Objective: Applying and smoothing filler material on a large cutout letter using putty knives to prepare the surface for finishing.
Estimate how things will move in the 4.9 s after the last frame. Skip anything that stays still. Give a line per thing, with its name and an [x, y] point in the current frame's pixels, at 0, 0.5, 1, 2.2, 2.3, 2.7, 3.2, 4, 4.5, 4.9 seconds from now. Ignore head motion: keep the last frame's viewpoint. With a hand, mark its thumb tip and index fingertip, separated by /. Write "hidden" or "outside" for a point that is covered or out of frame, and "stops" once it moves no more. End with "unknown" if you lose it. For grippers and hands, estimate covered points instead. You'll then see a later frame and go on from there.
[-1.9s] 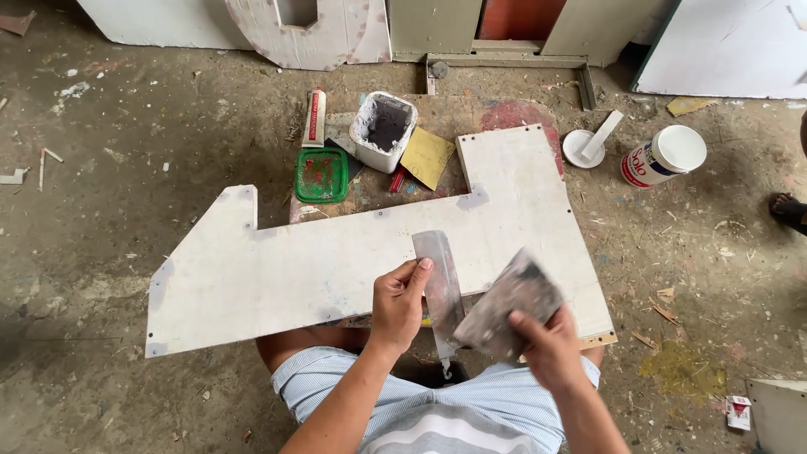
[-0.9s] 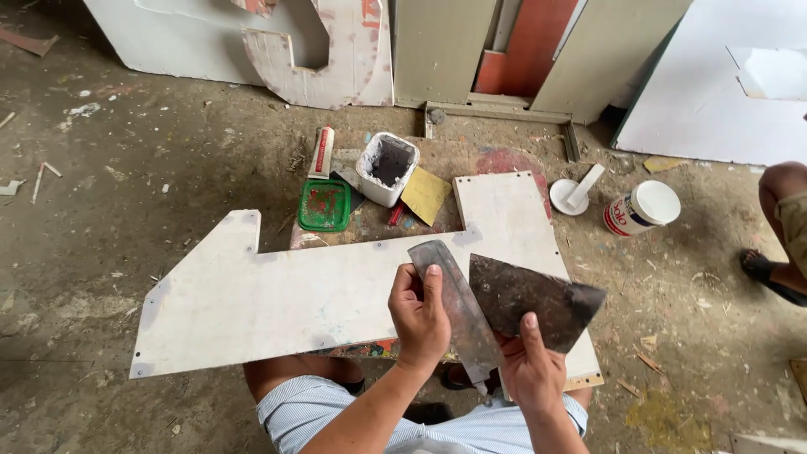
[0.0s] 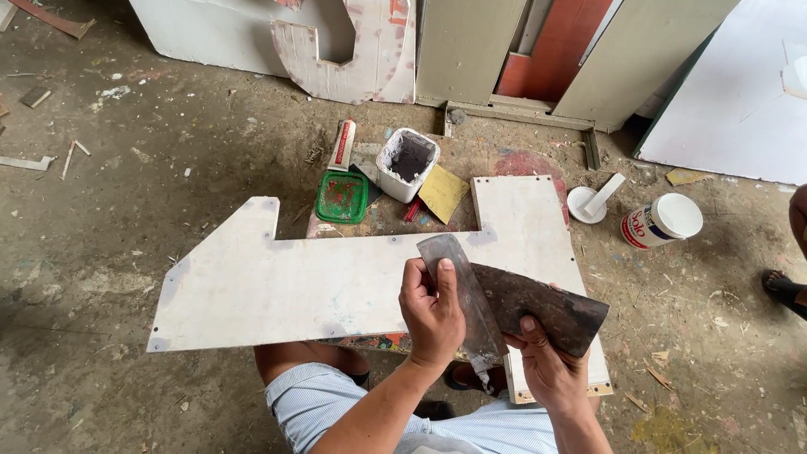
narrow long metal putty blade: [467, 300] [459, 297] [450, 298] [456, 298] [457, 297] [457, 296] [457, 302] [459, 301] [460, 307] [449, 304]
wide dark metal scraper: [540, 310] [531, 310] [523, 304] [532, 298] [524, 305] [505, 325] [499, 333] [555, 298] [518, 338] [512, 367]
left hand: [444, 263]/[438, 290] [438, 265]/[431, 292] [429, 269]/[423, 294] [438, 267]/[437, 282] [439, 266]/[437, 281] [443, 266]/[440, 283] [445, 271]/[438, 290] [425, 265]/[426, 289] [428, 265]/[428, 291] [413, 261]/[419, 279]
right hand: [529, 328]/[553, 288] [522, 326]/[532, 300] [520, 319]/[520, 285] [532, 319]/[522, 313] [518, 327]/[508, 322] [481, 349]/[508, 365] [485, 356]/[506, 367] [585, 317]/[551, 282] [526, 353]/[511, 377] [510, 361]/[504, 369]

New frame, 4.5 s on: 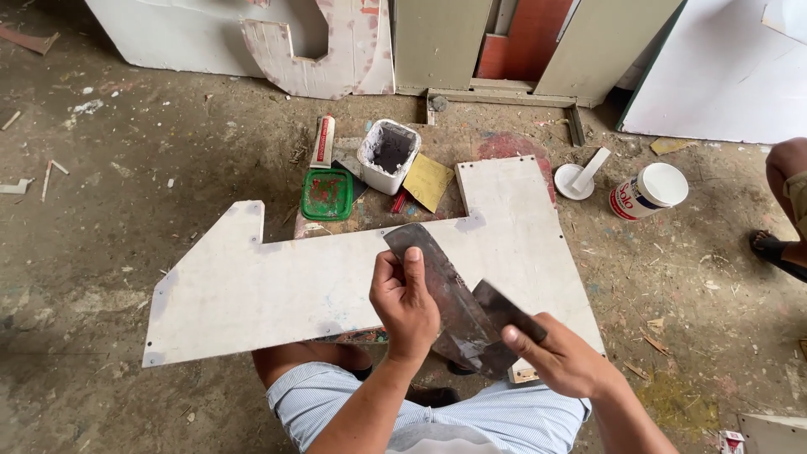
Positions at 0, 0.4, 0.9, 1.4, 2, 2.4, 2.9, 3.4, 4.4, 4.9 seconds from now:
narrow long metal putty blade: [446, 293] [434, 290] [537, 373] [524, 344] [504, 318] [512, 345] [479, 288] [450, 278] [424, 284] [432, 280]
wide dark metal scraper: [507, 318] [504, 347] [553, 276] [539, 288] [549, 284] [556, 283] [511, 325] [503, 331] [506, 287] [507, 273]
left hand: [411, 254]/[413, 280] [396, 251]/[403, 269] [528, 322]/[527, 334] [511, 292]/[515, 299] [481, 263]/[494, 274] [512, 294]/[510, 303] [465, 244]/[468, 256] [431, 232]/[440, 250] [394, 252]/[399, 269] [403, 249]/[410, 265]
right hand: [514, 332]/[503, 357] [501, 342]/[496, 350] [553, 243]/[526, 227] [561, 264]/[523, 234] [524, 301]/[503, 248] [566, 249]/[525, 215] [540, 261]/[494, 234] [515, 288]/[495, 290] [523, 309]/[515, 287] [533, 294]/[544, 270]

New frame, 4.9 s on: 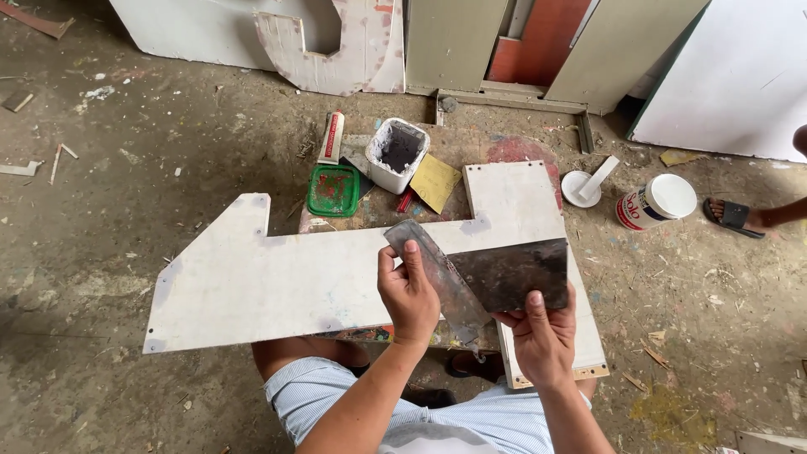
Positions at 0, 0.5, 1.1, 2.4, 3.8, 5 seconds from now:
narrow long metal putty blade: [436, 280] [429, 281] [427, 284] [454, 303] [402, 396] [445, 293]
wide dark metal scraper: [512, 276] [493, 317] [484, 342] [492, 345] [536, 341] [500, 379]
left hand: [409, 247]/[415, 264] [398, 244]/[405, 261] [401, 246]/[407, 262] [460, 270]/[459, 279] [433, 376]/[438, 367] [446, 239]/[457, 243]
right hand: [537, 299]/[549, 275] [509, 322]/[495, 296] [501, 331]/[485, 325] [492, 342]/[481, 334] [535, 327]/[530, 320] [463, 334]/[459, 350]

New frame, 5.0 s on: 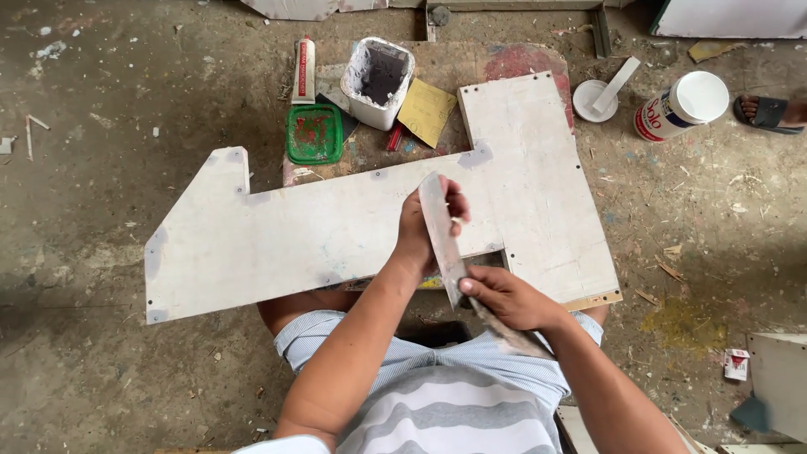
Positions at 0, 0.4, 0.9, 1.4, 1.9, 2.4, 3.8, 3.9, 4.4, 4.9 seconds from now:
narrow long metal putty blade: [443, 240] [575, 216] [585, 229] [583, 239] [591, 241] [570, 239] [468, 248] [470, 260] [364, 255] [366, 222]
wide dark metal scraper: [504, 325] [616, 332] [622, 344] [620, 355] [625, 358] [611, 355] [520, 321] [503, 313] [580, 301] [641, 265]
left hand: [440, 180]/[453, 182] [474, 289]/[469, 256] [481, 292]/[480, 255] [486, 255]/[492, 222] [465, 238]/[461, 199] [425, 297]/[417, 254] [457, 244]/[470, 249] [471, 252]/[471, 256] [342, 213]/[365, 243] [352, 194]/[361, 208]
right hand: [463, 282]/[460, 298] [588, 265]/[579, 283] [596, 276]/[595, 301] [594, 286]/[591, 309] [600, 288]/[599, 313] [588, 283]/[585, 308] [487, 259]/[482, 282] [481, 257]/[480, 282] [569, 252]/[551, 260] [662, 266]/[648, 252]

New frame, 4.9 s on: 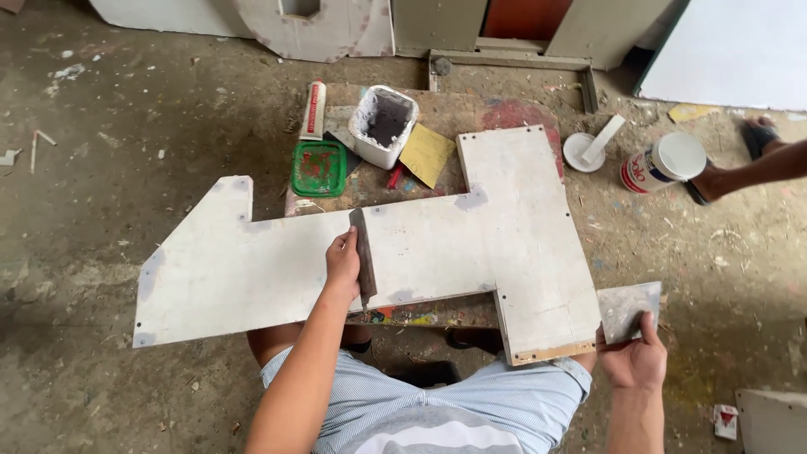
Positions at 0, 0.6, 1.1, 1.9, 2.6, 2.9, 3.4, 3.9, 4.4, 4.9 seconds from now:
narrow long metal putty blade: [363, 255] [420, 237] [361, 152] hidden hidden hidden hidden hidden [403, 88] [417, 250]
wide dark metal scraper: [628, 311] [489, 347] [465, 283] [458, 281] [455, 280] [453, 280] [454, 283] [453, 285] [447, 279] [458, 275]
left hand: [351, 228]/[360, 241] [412, 231]/[409, 230] [360, 177]/[352, 144] [382, 105]/[382, 119] [377, 108]/[380, 118] [377, 109]/[383, 118] [380, 114]/[380, 120] [372, 93]/[382, 99] [376, 102]/[363, 105] [374, 230]/[384, 224]
right hand: [648, 313]/[635, 299] [467, 287]/[442, 294] [445, 244]/[446, 271] [448, 241]/[464, 267] [447, 240]/[462, 265] [447, 239]/[463, 264] [447, 240]/[466, 265] [447, 240]/[464, 266] [445, 243]/[444, 267] [453, 241]/[448, 262]

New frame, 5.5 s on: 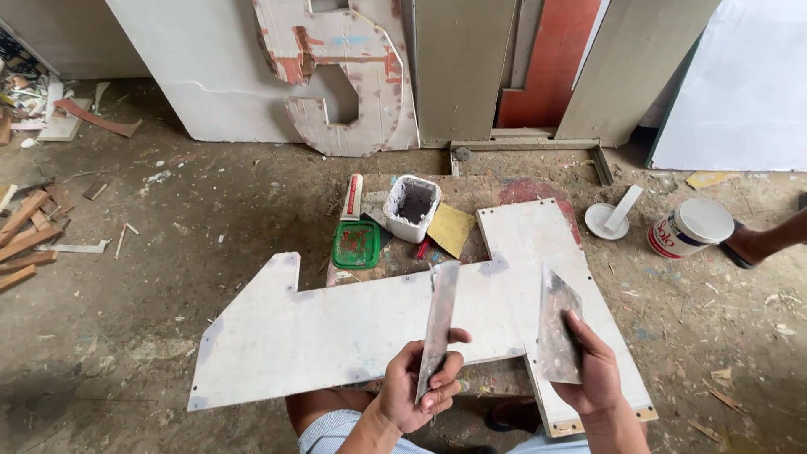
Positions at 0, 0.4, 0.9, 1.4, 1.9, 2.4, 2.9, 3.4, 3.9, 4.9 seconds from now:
narrow long metal putty blade: [438, 328] [456, 346] [470, 338] [487, 368] [504, 348] [515, 334] [524, 368] [517, 371] [518, 359] [502, 335]
wide dark metal scraper: [559, 328] [535, 333] [546, 372] [547, 350] [557, 350] [582, 346] [602, 362] [608, 384] [582, 361] [567, 319]
left hand: [434, 343]/[469, 340] [451, 353]/[480, 362] [462, 348]/[489, 358] [486, 366]/[514, 377] [494, 362]/[510, 366] [491, 349]/[491, 327] [485, 335]/[497, 332] [487, 334]/[491, 335] [496, 345]/[507, 333] [503, 352]/[503, 336]
right hand: [567, 316]/[552, 307] [548, 323]/[542, 310] [562, 358]/[555, 335] [563, 346]/[565, 327] [575, 350]/[579, 338] [592, 356]/[591, 343] [599, 377]/[590, 358] [602, 390]/[601, 375] [558, 377]/[549, 356] [591, 338]/[585, 308]

